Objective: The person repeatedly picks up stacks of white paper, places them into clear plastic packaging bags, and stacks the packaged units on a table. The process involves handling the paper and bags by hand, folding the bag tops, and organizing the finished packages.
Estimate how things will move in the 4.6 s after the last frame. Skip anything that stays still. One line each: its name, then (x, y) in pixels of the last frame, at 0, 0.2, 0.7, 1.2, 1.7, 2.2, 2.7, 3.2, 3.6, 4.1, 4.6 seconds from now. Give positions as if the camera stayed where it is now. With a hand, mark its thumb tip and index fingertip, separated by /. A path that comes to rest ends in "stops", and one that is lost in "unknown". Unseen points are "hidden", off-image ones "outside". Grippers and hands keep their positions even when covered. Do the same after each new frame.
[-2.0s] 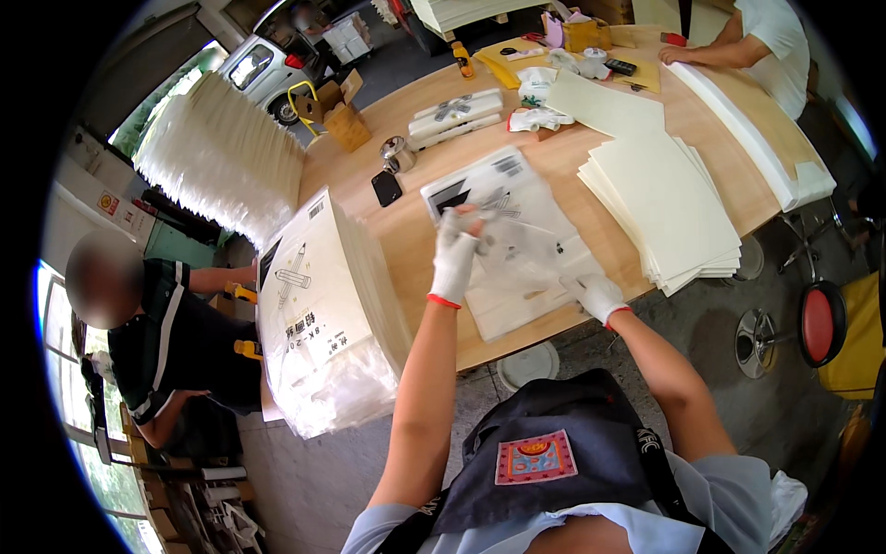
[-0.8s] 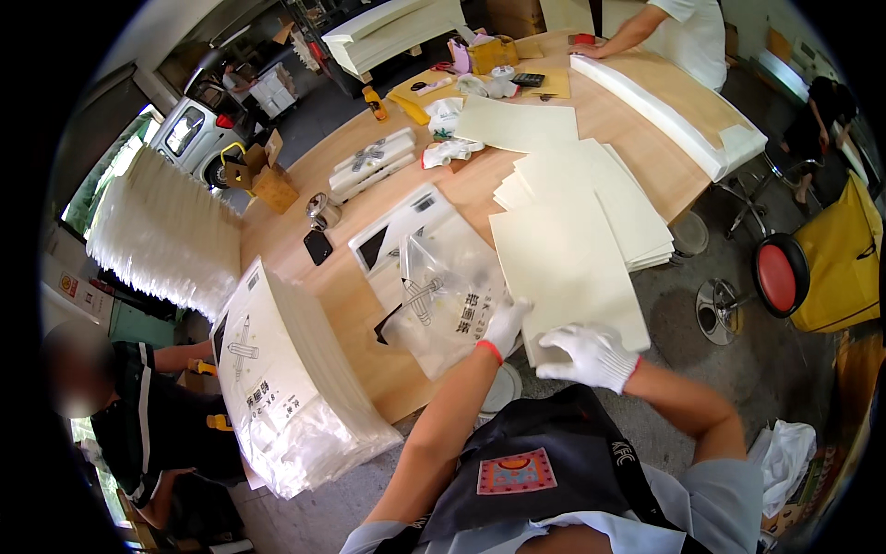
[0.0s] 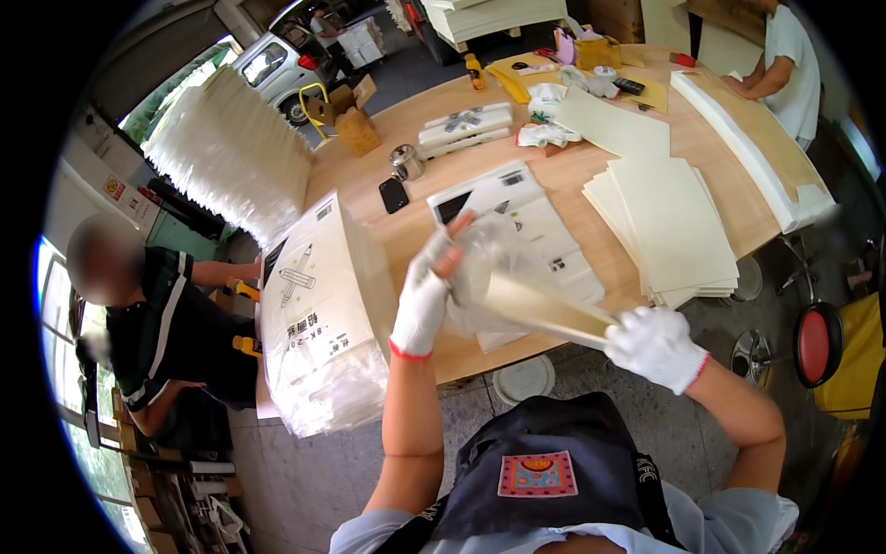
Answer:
clear printed plastic bag: (491, 270) (459, 290) (496, 287) (498, 330) (500, 306) (413, 292) (303, 306) (310, 302) stops
stack of white paper: (540, 305) (559, 316) (521, 309) (505, 339) (502, 301) (415, 279) (304, 299) stops
clear printed plastic bag: (519, 222) (519, 222) (519, 222) (519, 222) (519, 222) (519, 222) (519, 222) (504, 252) (519, 249) (525, 260) (522, 261)
left hand: (474, 257)/(480, 225) (531, 368)/(546, 345) (545, 343)/(554, 335) (471, 415)/(465, 422) (471, 439)/(468, 439) (389, 381)/(388, 392) (293, 411)/(303, 408) (534, 308)/(529, 303) (524, 288)/(524, 290) (514, 247)/(520, 230) (556, 307)/(561, 294)
right hand: (612, 346)/(619, 336) (570, 327)/(568, 321) (550, 362)/(556, 337) (594, 387)/(607, 389) (612, 402)/(621, 403) (499, 340)/(489, 346) (371, 358)/(387, 367) (550, 386)/(553, 395) (539, 327)/(537, 333) (556, 291)/(559, 300) (583, 310)/(587, 301)

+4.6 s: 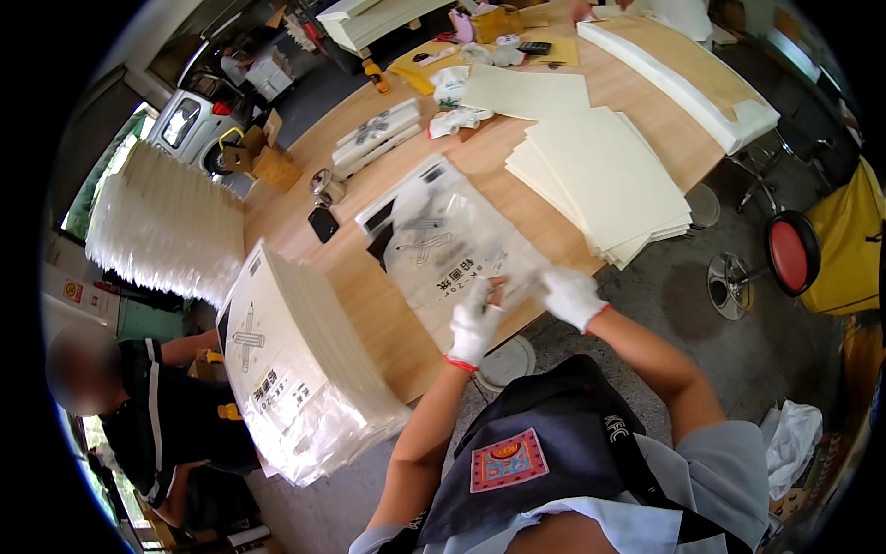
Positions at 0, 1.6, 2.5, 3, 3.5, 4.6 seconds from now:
clear printed plastic bag: (450, 263) (453, 299) (435, 278) (463, 298) (460, 305) (333, 341)
stack of white paper: (609, 173) (547, 259) (467, 261) (480, 317) (464, 296) (332, 326)
left hand: (504, 295)/(506, 280) (479, 282)/(474, 258) (540, 326)/(553, 314) (458, 385)/(452, 387) (456, 395)/(445, 401) (301, 429)/(305, 421)
right hand: (535, 288)/(538, 278) (578, 301)/(589, 289) (489, 319)/(490, 307) (561, 328)/(572, 327) (578, 363)/(590, 363) (433, 337)/(432, 346)

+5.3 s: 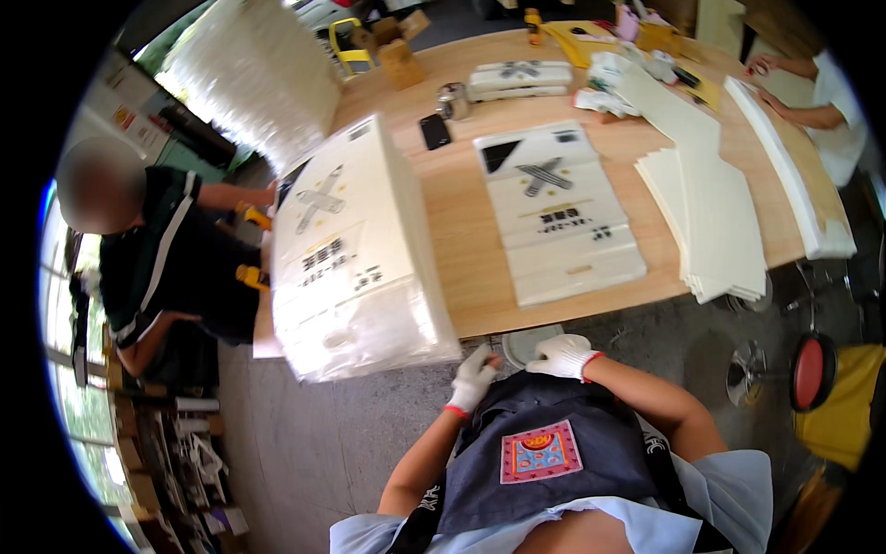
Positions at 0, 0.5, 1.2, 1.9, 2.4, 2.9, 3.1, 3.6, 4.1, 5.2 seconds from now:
clear printed plastic bag: (556, 211) (565, 208) (573, 212) (580, 221) (583, 221) (559, 244) (562, 253) (527, 239) (553, 238) (548, 275)
stack of white paper: (720, 222) (720, 222) (720, 222) (720, 222) (720, 224) (665, 277) (667, 278) (591, 285) (572, 267) (546, 268)
left hand: (488, 356)/(487, 356) (574, 269)/(567, 267) (541, 177)/(544, 172) (613, 281)/(625, 271) (643, 282)/(645, 279) (638, 332)/(635, 286) (647, 311)/(644, 270) (593, 337)/(608, 315) (598, 299)/(613, 291) (479, 390)/(474, 388)
right hand: (529, 367)/(545, 362) (592, 347)/(597, 350) (591, 246)/(588, 258) (604, 285)/(608, 271) (682, 279)/(684, 277) (669, 299)/(661, 290) (669, 301)/(667, 301) (627, 280)/(622, 279) (585, 322)/(591, 295) (642, 355)/(642, 359)

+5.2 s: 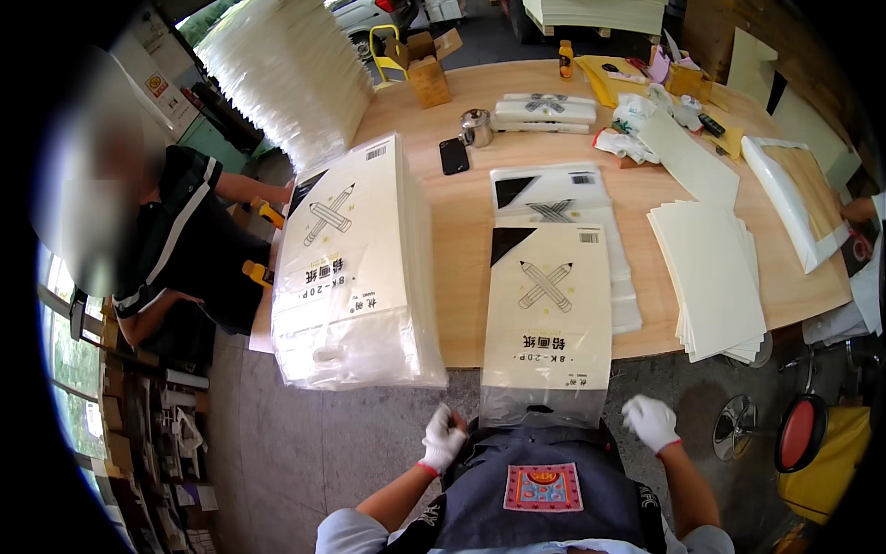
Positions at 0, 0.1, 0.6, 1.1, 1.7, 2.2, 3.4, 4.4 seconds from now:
clear printed plastic bag: (547, 316) (547, 316) (345, 242) (338, 254) stops
stack of white paper: (547, 307) (547, 307) (343, 227) (339, 246) stops
clear printed plastic bag: (556, 201) (556, 201) (556, 201) (556, 201) (564, 254) (581, 254) (567, 284) (542, 287)
stack of white paper: hidden hidden (713, 278) (713, 278) (713, 278) (713, 278) (680, 321) (601, 355)
left hand: (463, 417)/(459, 414) (470, 396)/(467, 390) (257, 337)/(266, 347) (464, 384)/(462, 382) (561, 294)/(559, 297) (553, 223)/(553, 215) (635, 320)/(637, 312) (575, 375)/(587, 339)
right hand: (628, 405)/(627, 409) (618, 384)/(613, 384) (450, 301)/(445, 305) (495, 405)/(494, 392) (578, 348)/(581, 345) (588, 311)/(590, 325) (654, 373)/(664, 360) (615, 376)/(623, 372)

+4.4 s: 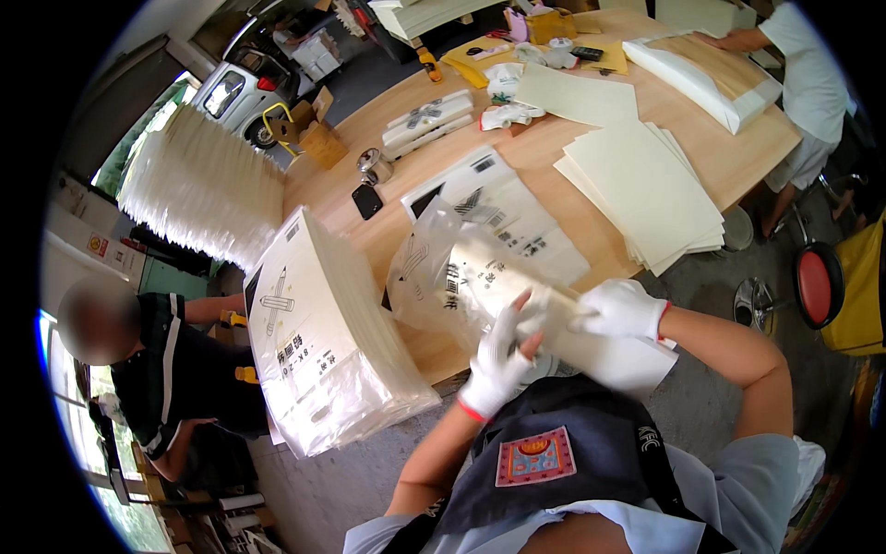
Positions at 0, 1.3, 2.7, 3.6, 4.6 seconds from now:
clear printed plastic bag: (464, 277) (516, 313) (391, 308) (293, 319) (293, 319)
stack of white paper: (561, 312) (518, 307) (390, 295) (293, 313) (293, 313)
clear printed plastic bag: (498, 215) (498, 215) (498, 215) (480, 265) (512, 272)
left hand: (532, 341)/(528, 304) (495, 415)/(483, 421) (348, 395)/(344, 394) (510, 310)/(501, 305) (479, 257)/(480, 246)
right hand: (581, 325)/(590, 318) (614, 378)/(624, 381) (492, 333)/(486, 342) (572, 366)/(578, 371) (568, 285)/(573, 295)

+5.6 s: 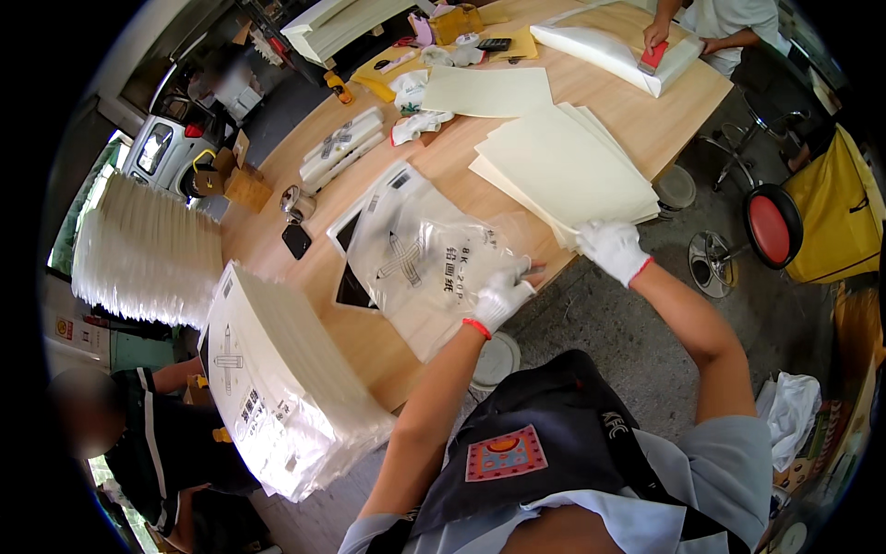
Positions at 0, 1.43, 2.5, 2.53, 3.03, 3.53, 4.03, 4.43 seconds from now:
clear printed plastic bag: (429, 263) (366, 293) (429, 339) (422, 333) (439, 333) (406, 334) (232, 397) (256, 378)
stack of white paper: (570, 169) (424, 283) (437, 330) (430, 324) (442, 326) (411, 320) (233, 382) (257, 368)
left hand: (536, 273)/(538, 262) (483, 350)/(496, 330) (450, 423)/(441, 426) (446, 414)/(438, 417) (442, 416)/(441, 411) (410, 388)/(389, 365) (239, 471)/(228, 459) (319, 458)/(308, 465)
right hand: (582, 247)/(585, 241) (455, 304)/(449, 289) (556, 368)/(565, 365) (549, 361)/(558, 359) (542, 330)/(549, 335) (519, 303)/(499, 323) (288, 369)/(316, 370) (389, 436)/(367, 424)

